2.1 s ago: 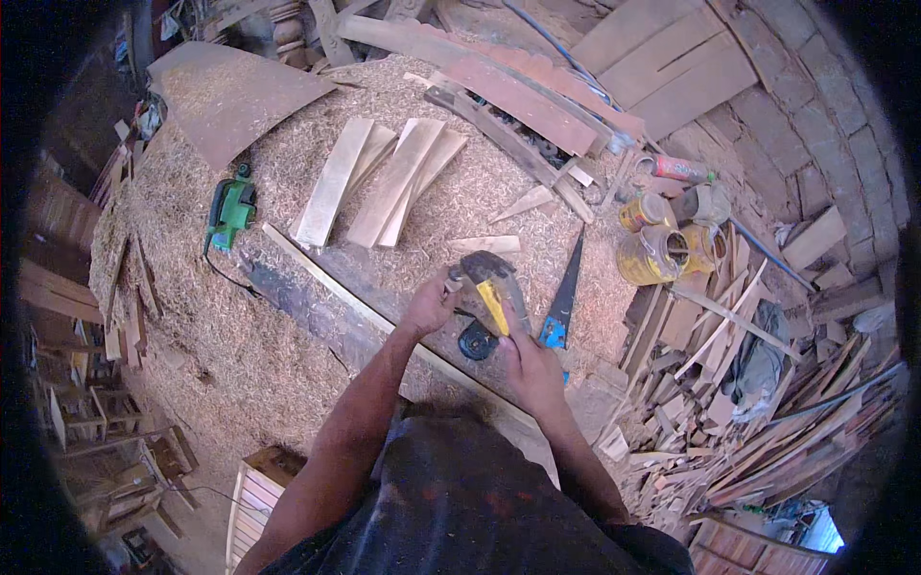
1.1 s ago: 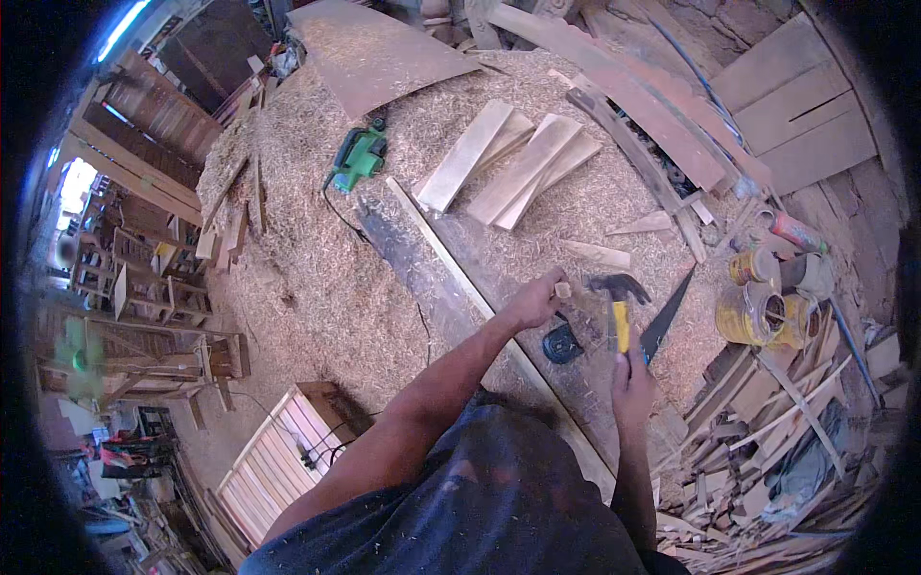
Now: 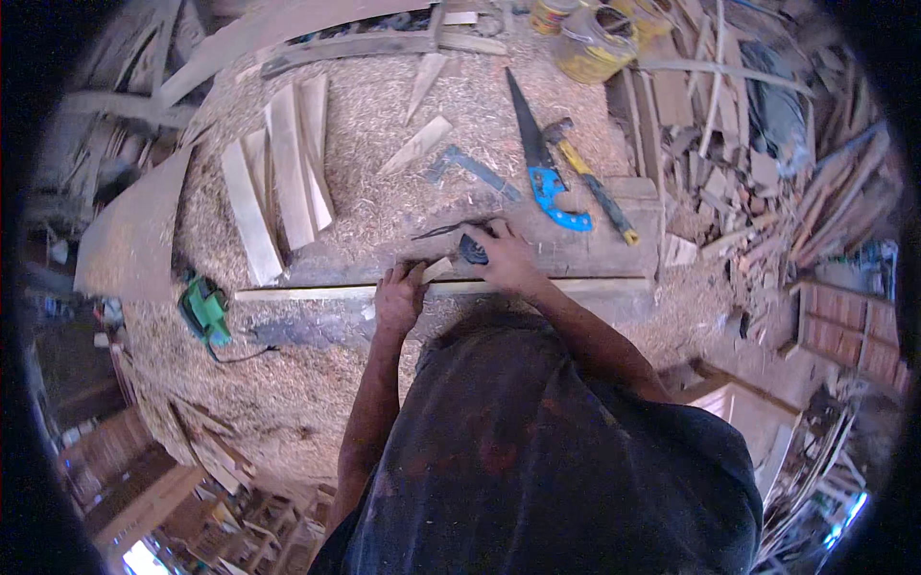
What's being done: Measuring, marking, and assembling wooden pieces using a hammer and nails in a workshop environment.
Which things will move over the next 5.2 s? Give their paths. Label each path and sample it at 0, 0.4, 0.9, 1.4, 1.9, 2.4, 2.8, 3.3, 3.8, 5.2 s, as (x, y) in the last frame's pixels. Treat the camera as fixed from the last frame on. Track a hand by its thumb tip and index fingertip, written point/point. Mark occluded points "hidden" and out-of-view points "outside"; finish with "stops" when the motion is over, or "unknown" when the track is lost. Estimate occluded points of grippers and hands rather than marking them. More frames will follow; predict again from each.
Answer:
short pale wooden stick: (433, 270) (432, 249) (445, 242) (445, 242) (445, 242) (445, 242) (458, 242) stops
dark blue tape measure with green tape: (475, 249) (560, 338) (497, 374) (428, 351) (400, 238) (407, 237) (406, 239) stops
left hand: (425, 288)/(423, 265) (445, 249)/(456, 226) (499, 361)/(514, 347) (455, 365)/(448, 322) (416, 240)/(415, 226) (420, 244)/(424, 223) (419, 248)/(422, 226) stops
right hand: (477, 268)/(471, 224) (572, 324)/(560, 322) (469, 378)/(479, 364) (487, 328)/(488, 324) (556, 246)/(555, 243) (517, 229)/(520, 230) (500, 232)/(505, 231) stops

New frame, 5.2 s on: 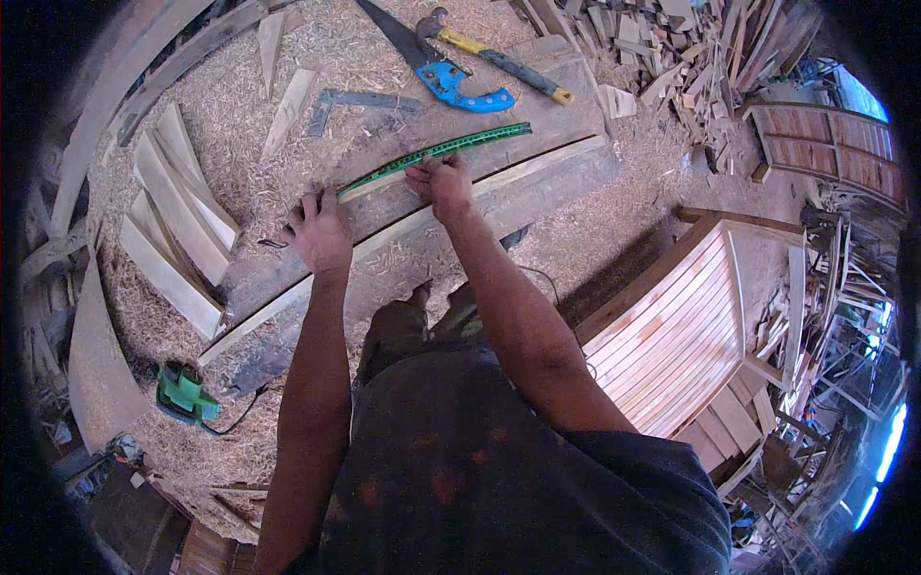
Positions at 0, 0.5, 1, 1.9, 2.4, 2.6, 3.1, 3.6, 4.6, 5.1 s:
yellow pencil: hidden hidden hidden (412, 209) (395, 205) (391, 206) (389, 207) (388, 207) (389, 210) (417, 225)
right hand: (425, 155)/(429, 154) (691, 133)/(659, 88) unknown

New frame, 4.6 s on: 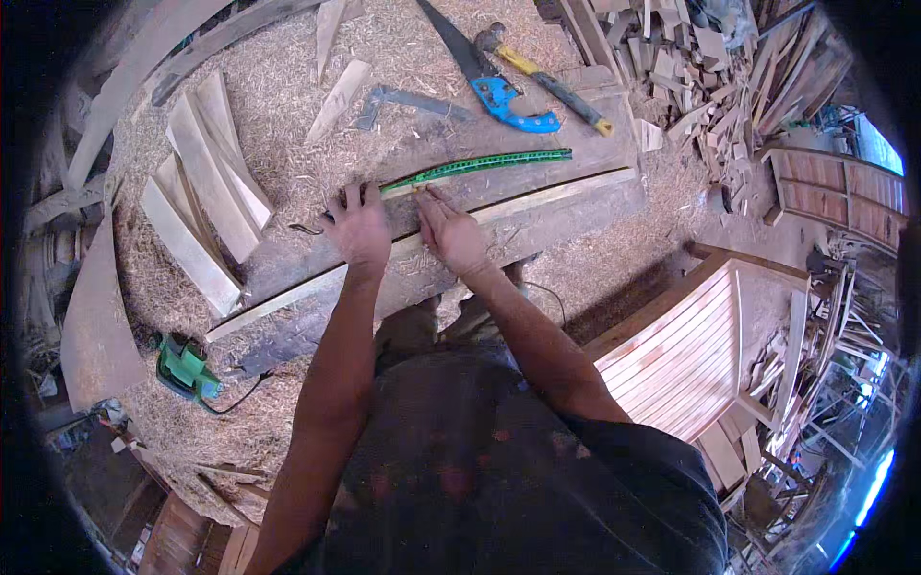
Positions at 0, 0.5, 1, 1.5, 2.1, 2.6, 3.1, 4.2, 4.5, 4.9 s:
dark blue tape measure with green tape: (357, 207) (354, 201) (291, 157) stops
yellow pencil: (426, 213) (454, 232) (573, 304) (573, 303) (535, 262) (474, 245) (446, 207) (439, 214) (437, 213) (426, 208)
metal try square: (409, 98) (409, 98) (409, 98) (403, 99) (400, 211) (406, 213) stops
left hand: (375, 208)/(368, 191) (377, 194)/(377, 174) (315, 132)/(299, 124) (373, 112)/(360, 99) (387, 195)/(388, 169) (391, 198)/(397, 172) stops
right hand: (422, 218)/(418, 191) (451, 238)/(448, 219) (569, 304)/(571, 297) (569, 301)/(570, 295) (526, 261)/(526, 249) (472, 247)/(472, 227) (443, 239)/(440, 206) (440, 221)/(444, 195) (439, 221)/(443, 195) (425, 224)/(423, 193)

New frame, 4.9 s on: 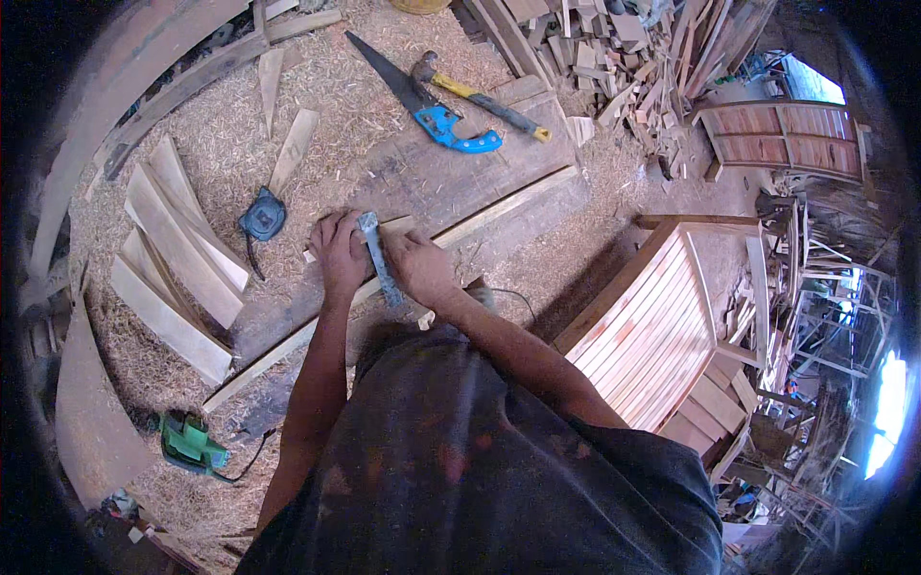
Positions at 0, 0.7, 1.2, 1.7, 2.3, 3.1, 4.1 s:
short pale wooden stick: (360, 236) (360, 236) (360, 236) (360, 236) (356, 226) (334, 313) (331, 318)
yellow pencil: (391, 241) (417, 234) (519, 189) (486, 223) (483, 268) (332, 280) (340, 289)
metal try square: (377, 252) (327, 213) stops
long thin wooden strip: (386, 279) (395, 255) (431, 242) (467, 213) stops
left hand: (355, 238)/(357, 212) (319, 259)/(301, 238) (330, 330)/(321, 308) (363, 286)/(352, 265) (332, 255)/(328, 227) (302, 339)/(295, 329) (305, 335)/(296, 328)
right hand: (393, 256)/(386, 228) (428, 263)/(418, 240) (523, 204)/(513, 192) (490, 253)/(479, 225) (475, 295)/(472, 271) (357, 303)/(341, 296) (336, 294)/(331, 289)

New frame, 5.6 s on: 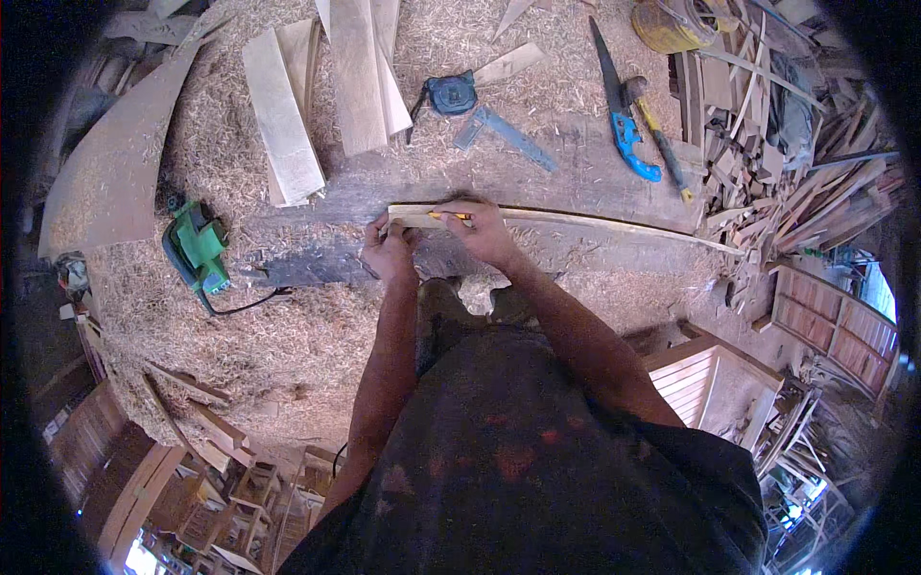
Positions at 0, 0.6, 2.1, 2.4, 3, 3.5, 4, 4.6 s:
short pale wooden stick: (437, 220) (354, 222) (337, 222) stops
yellow pencil: (452, 216) (512, 198) (523, 195) (520, 192) (519, 192) (518, 192) (509, 227) (500, 237)
metal try square: (507, 132) (507, 132) (490, 184) (491, 176) stops
long thin wooden strip: (578, 220) (578, 220) (624, 227) (621, 226) (619, 225) (620, 225) (640, 230) (640, 230)
left hand: (398, 219)/(390, 215) (308, 226)/(299, 224) (474, 232)/(486, 210) (471, 231)/(489, 207) (468, 229)/(487, 210) (469, 230)/(487, 211) (471, 227)/(487, 209) (481, 228)/(490, 208)
right hand: (445, 219)/(438, 211) (503, 226)/(497, 203) (504, 224)/(508, 204) (500, 224)/(506, 205) (498, 223)/(503, 206) (500, 221)/(503, 205) (502, 237)/(517, 207) (494, 239)/(500, 218)

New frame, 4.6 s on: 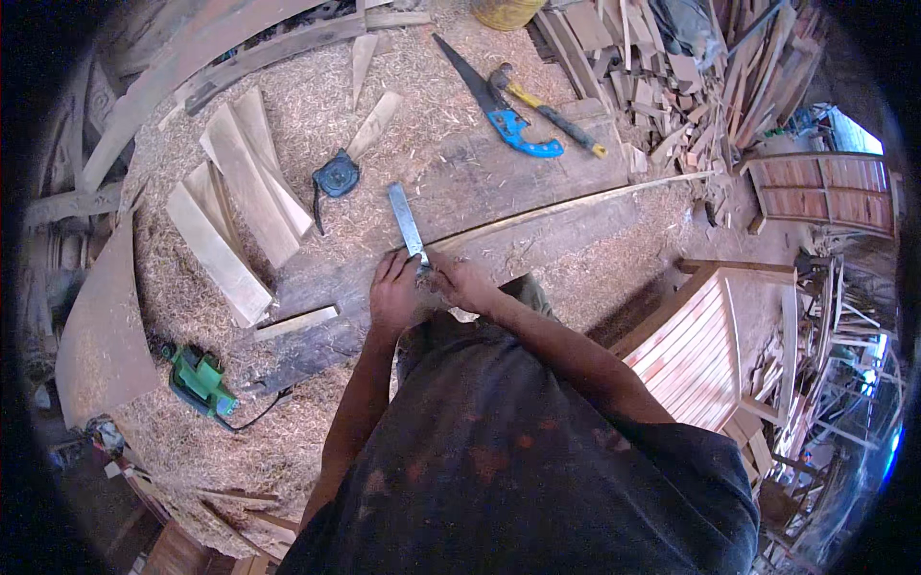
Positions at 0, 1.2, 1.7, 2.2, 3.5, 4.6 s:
metal try square: (407, 226) hidden (337, 262) stops
reddish plywood board: hidden (258, 40) (263, 7) stops
wooden compartment box of nails: hidden (272, 69) (272, 69) (266, 59) (393, 127) (398, 118)
dark metal pincers: hidden hidden (307, 26) (307, 26) outside hidden
left hand: (416, 277)/(416, 255) (256, 49)/(263, 48) (248, 10)/(219, 29) (248, 52)/(276, 59) (411, 146)/(419, 164) (278, 209)/(235, 241)

